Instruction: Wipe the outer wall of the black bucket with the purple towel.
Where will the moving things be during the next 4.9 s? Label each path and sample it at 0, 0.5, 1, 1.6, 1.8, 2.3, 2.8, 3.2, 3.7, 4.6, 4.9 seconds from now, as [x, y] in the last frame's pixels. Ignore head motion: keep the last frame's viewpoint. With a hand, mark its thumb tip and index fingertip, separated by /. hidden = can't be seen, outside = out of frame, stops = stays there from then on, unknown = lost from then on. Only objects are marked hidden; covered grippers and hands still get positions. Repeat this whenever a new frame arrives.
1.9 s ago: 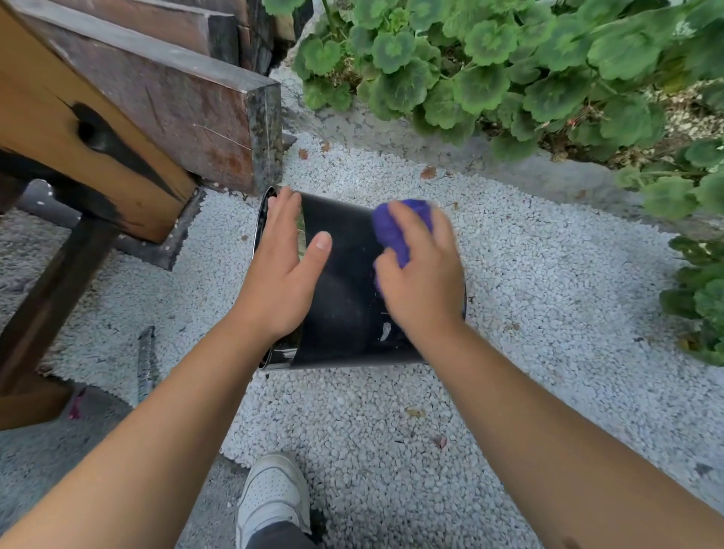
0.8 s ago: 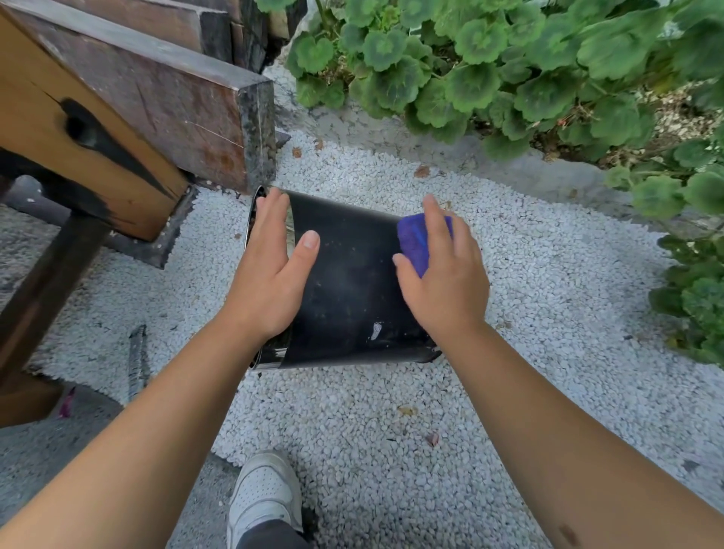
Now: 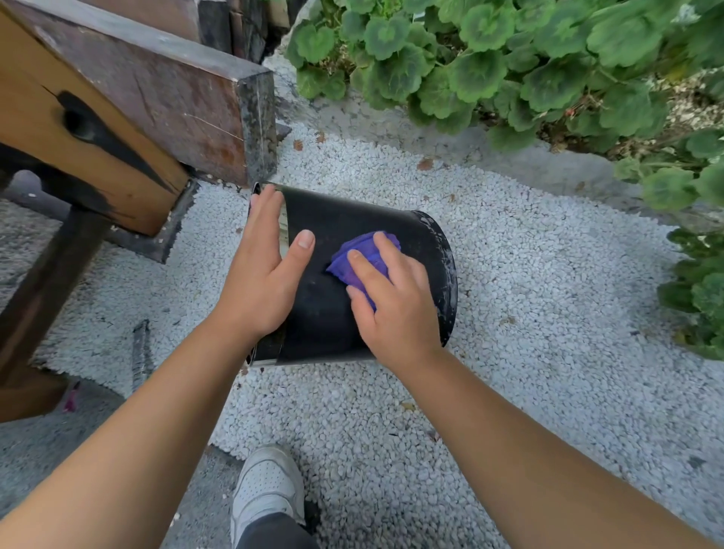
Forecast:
black bucket with silver rim: [346, 277] [346, 280] [351, 272] [350, 268] [354, 266] [357, 266] [365, 264] [344, 264] [346, 262] [345, 267] [342, 254]
purple towel: [362, 259] [422, 268] [337, 245] [423, 275] [449, 289] [458, 258] [345, 231] [394, 253] [494, 256] [455, 294] [460, 242]
left hand: [308, 231]/[279, 190] [286, 273]/[273, 221] [310, 290]/[279, 233] [329, 295]/[285, 223] [335, 293]/[302, 218] [331, 237]/[300, 167] [314, 192]/[331, 183] [287, 214]/[261, 180] [300, 226]/[270, 175] [311, 336]/[271, 248] [293, 245]/[262, 147]
right hand: [355, 283]/[358, 256] [414, 283]/[418, 261] [340, 262]/[338, 230] [409, 296]/[416, 270] [434, 297]/[446, 273] [460, 249]/[464, 222] [330, 259]/[328, 211] [395, 281]/[393, 248] [497, 253]/[507, 220] [435, 310]/[450, 274] [449, 260]/[453, 225]

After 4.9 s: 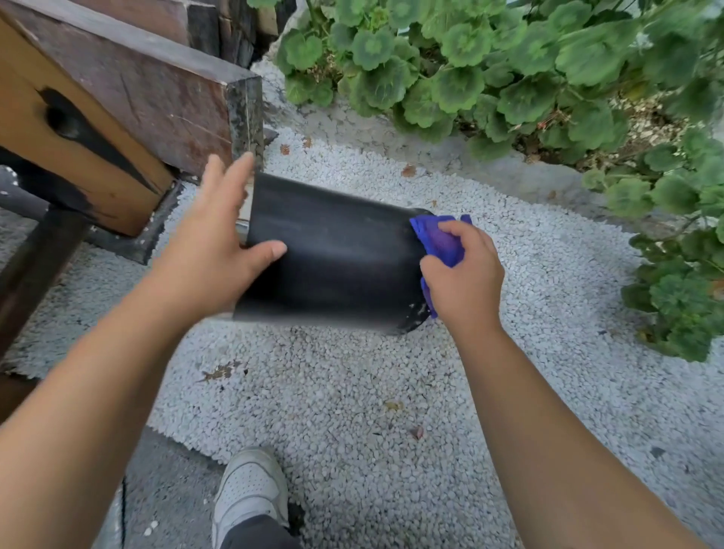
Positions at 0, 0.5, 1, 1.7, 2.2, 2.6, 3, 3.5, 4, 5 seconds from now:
black bucket with silver rim: [328, 254] [327, 265] [326, 245] [317, 244] [336, 253] [333, 252] [334, 251] [335, 251] [330, 281] [330, 261]
purple towel: [440, 243] [426, 241] [419, 269] [401, 270] [430, 271] [424, 268] [397, 318] [430, 287] [427, 274] [432, 301]
left hand: [281, 244]/[252, 149] [296, 263]/[269, 200] [308, 218]/[304, 159] [262, 275]/[240, 208] [311, 266]/[284, 185] [306, 283]/[286, 225] [297, 285]/[283, 222] [280, 236]/[291, 186] [311, 254]/[308, 211] [294, 194]/[291, 158]
right hand: [430, 260]/[433, 227] [426, 253]/[416, 223] [406, 298]/[407, 269] [393, 301]/[391, 281] [420, 292]/[419, 272] [414, 291]/[412, 264] [378, 342]/[388, 318] [427, 301]/[426, 281] [425, 274]/[416, 260] [399, 326]/[426, 286]

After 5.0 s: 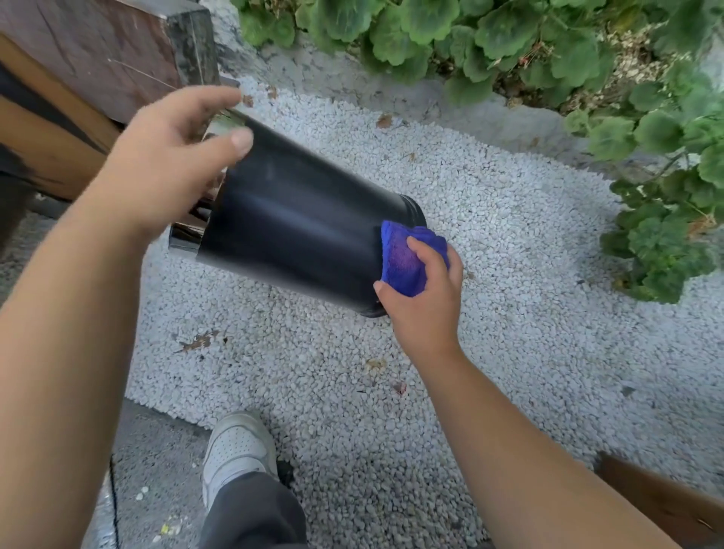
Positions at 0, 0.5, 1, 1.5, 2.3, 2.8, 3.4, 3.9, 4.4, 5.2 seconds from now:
black bucket with silver rim: [296, 215] [301, 202] [306, 198] [327, 194] [307, 203] [311, 200] [271, 207] [285, 225] [287, 223] [252, 214]
purple towel: [409, 256] [419, 221] [419, 190] [411, 243] [410, 214] [394, 259] [383, 219] [389, 239] [363, 303] [383, 208]
left hand: [246, 136]/[242, 96] [268, 162]/[229, 61] [306, 172]/[285, 100] [324, 170]/[301, 108] [285, 186]/[271, 121] [296, 213]/[269, 132] [240, 200]/[214, 113] [256, 219]/[245, 140] [257, 220]/[245, 141] [197, 162]/[185, 97]
right hand: [376, 283]/[403, 240] [402, 242]/[413, 201] [402, 205]/[406, 182] [379, 265]/[403, 236] [391, 232]/[403, 203] [363, 283]/[383, 254] [367, 242]/[373, 212] [375, 257]/[380, 234] [335, 324]/[366, 298] [375, 216]/[377, 196]

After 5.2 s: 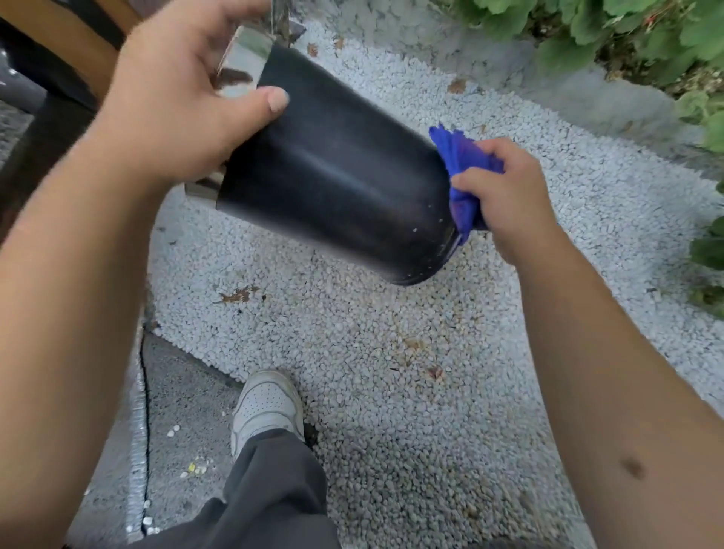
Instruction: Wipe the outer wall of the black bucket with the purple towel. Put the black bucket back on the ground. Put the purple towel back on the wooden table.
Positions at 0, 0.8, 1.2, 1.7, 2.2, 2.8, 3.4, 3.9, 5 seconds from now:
black bucket with silver rim: [325, 164] [335, 178] [348, 173] [367, 177] [384, 179] [415, 186] [448, 208] [372, 109] [360, 93]
purple towel: [464, 175] [456, 207] [421, 264] [392, 320] [491, 293] [611, 220] [626, 283] [548, 115] [502, 215]
left hand: [277, 95]/[273, 18] [332, 114]/[318, 44] [358, 101]/[344, 31] [390, 83]/[362, 13] [386, 84]/[410, 8] [586, 122]/[581, 118] [330, 147]/[324, 150] [234, 86]/[220, 99] [484, 232]/[469, 191]
right hand: [453, 184]/[458, 161] [437, 237]/[440, 215] [399, 305]/[403, 269] [399, 355]/[377, 338] [489, 291]/[492, 265] [538, 139]/[558, 215] [567, 243]/[600, 277] [500, 81]/[516, 131] [555, 238]/[492, 144]

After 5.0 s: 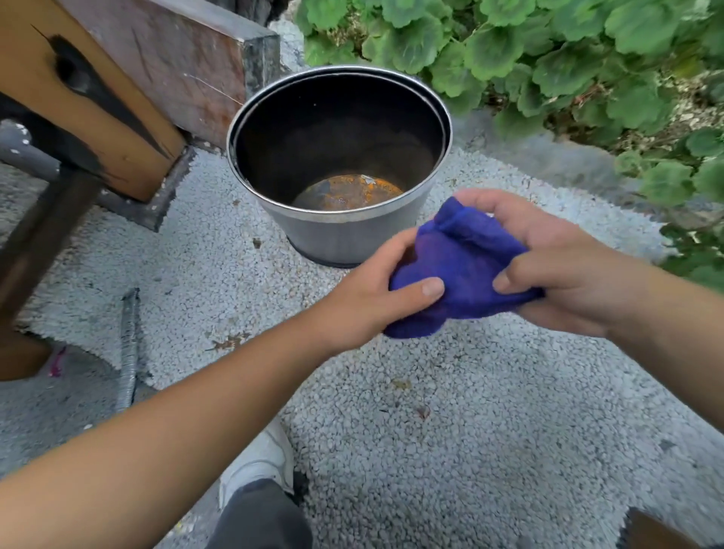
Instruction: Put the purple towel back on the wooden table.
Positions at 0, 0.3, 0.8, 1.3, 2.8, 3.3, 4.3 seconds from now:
purple towel: [460, 269] [439, 299] [408, 321] [404, 309] hidden hidden hidden
left hand: [444, 285]/[435, 247] [421, 323]/[432, 293] [405, 326]/[406, 305] [379, 331]/[394, 295] unknown
right hand: [502, 290]/[447, 212] [467, 278]/[445, 258] [449, 283]/[427, 282] [432, 293]/[434, 266] unknown

